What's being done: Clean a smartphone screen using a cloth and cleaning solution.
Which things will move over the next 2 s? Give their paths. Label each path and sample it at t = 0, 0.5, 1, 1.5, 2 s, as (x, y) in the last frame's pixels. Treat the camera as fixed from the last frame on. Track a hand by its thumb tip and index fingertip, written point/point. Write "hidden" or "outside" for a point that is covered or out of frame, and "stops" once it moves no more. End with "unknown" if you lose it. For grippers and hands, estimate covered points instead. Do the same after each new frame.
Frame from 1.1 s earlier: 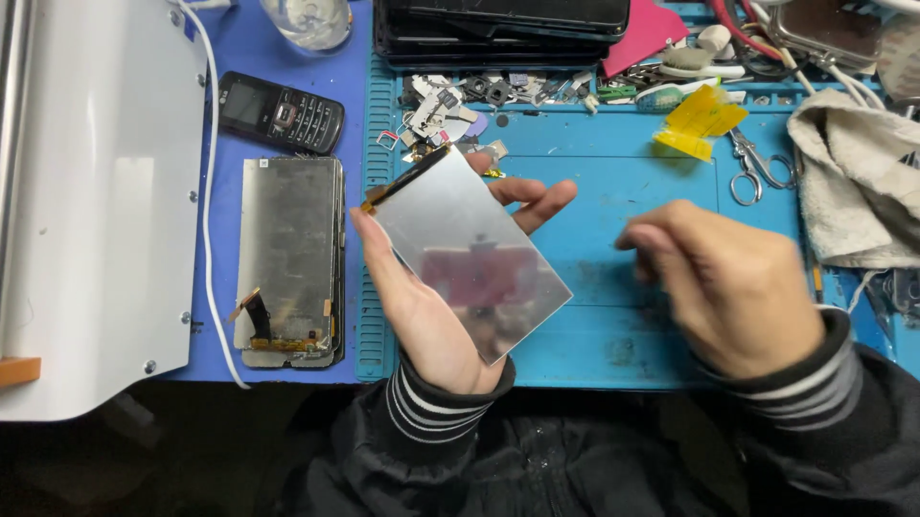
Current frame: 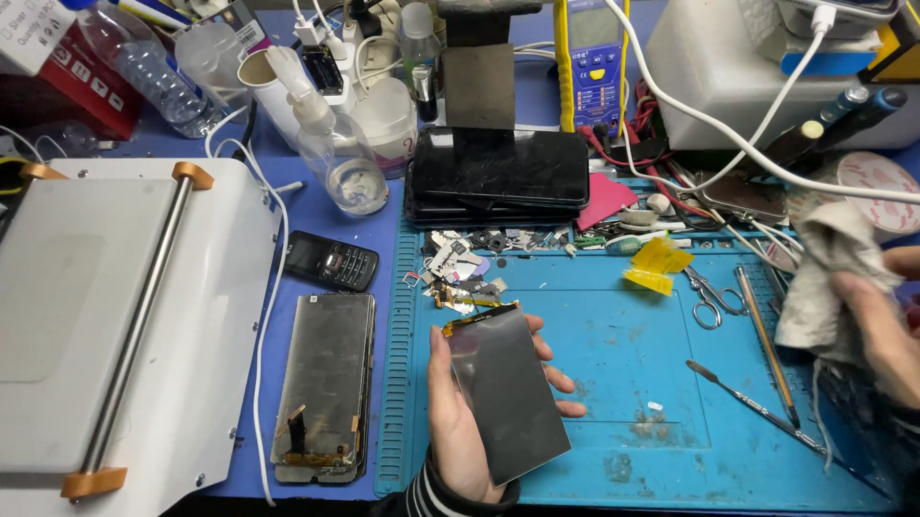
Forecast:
smartphone screen panel with orange flex strip: (507, 393) (512, 391) (528, 387) (552, 404) (558, 403)
off-white cleaning cloth: (834, 284) (814, 346) (786, 436) (650, 411) (649, 406)
left hand: (430, 335)/(537, 319) (437, 330)/(542, 315) (442, 323)/(578, 317) (558, 384)/(598, 353) (577, 390)/(609, 372)

